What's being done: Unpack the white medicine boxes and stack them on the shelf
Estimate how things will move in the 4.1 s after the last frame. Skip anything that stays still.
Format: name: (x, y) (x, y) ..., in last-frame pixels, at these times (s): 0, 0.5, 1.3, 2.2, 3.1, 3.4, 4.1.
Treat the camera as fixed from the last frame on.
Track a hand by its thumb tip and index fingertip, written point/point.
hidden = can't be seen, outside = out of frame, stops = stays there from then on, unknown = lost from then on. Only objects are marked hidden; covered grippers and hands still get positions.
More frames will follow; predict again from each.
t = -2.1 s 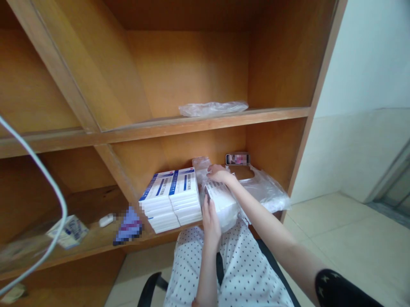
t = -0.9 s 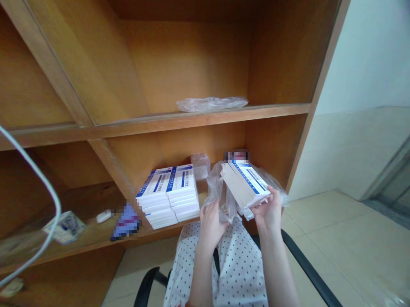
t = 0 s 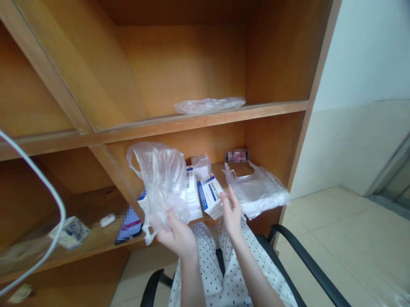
translucent plastic bag: (160, 183) (165, 186) (168, 185) (170, 186) (202, 185) (203, 191) (196, 187)
left hand: (168, 208)/(159, 203) (170, 205)/(162, 201) (171, 204)/(167, 200) (178, 201)/(175, 198) (210, 205)/(205, 196) (198, 203)/(194, 197) (192, 200)/(188, 197)
right hand: (225, 193)/(229, 186) (216, 199)/(215, 189) (207, 207)/(225, 187) (212, 211)/(218, 190) (219, 200)/(220, 207) (225, 199)/(224, 193) (211, 221)/(206, 202)

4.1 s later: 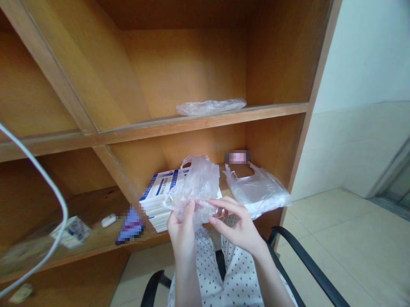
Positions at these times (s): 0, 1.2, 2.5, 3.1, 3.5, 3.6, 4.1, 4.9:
translucent plastic bag: (197, 188) (206, 194) (208, 227) (210, 226) (220, 224) (220, 226) (200, 249) (214, 210)
left hand: (193, 201)/(189, 197) (154, 213)/(159, 227) (195, 209)/(190, 210) (180, 206)/(182, 204) (160, 211)/(160, 212) (158, 213)/(156, 215) (148, 214)/(149, 219) (150, 216)/(142, 203)
right hand: (211, 222)/(207, 203) (258, 193)/(259, 196) (229, 209)/(222, 198) (231, 200)/(234, 200) (246, 191)/(246, 191) (252, 189)/(251, 188) (235, 228)/(226, 204) (251, 193)/(247, 202)

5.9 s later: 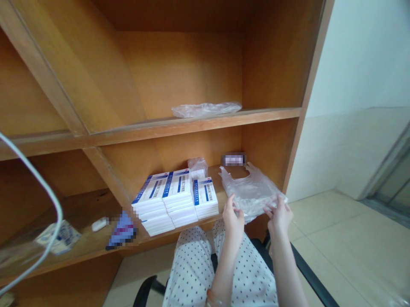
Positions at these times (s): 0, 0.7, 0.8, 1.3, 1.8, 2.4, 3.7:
translucent plastic bag: (252, 191) (254, 197) (253, 198) (253, 201) (254, 201) (253, 198) (250, 194)
left hand: (239, 211)/(235, 195) (244, 185)/(239, 177) (242, 180)/(235, 172) (243, 187)/(230, 180) (256, 193)/(249, 181) (255, 217)/(248, 188) (254, 217)/(243, 189)
right hand: (277, 196)/(276, 198) (244, 177)/(244, 169) (243, 172)/(243, 164) (244, 181)/(248, 173) (245, 182)/(247, 173) (244, 182)/(248, 174) (265, 211)/(253, 185)

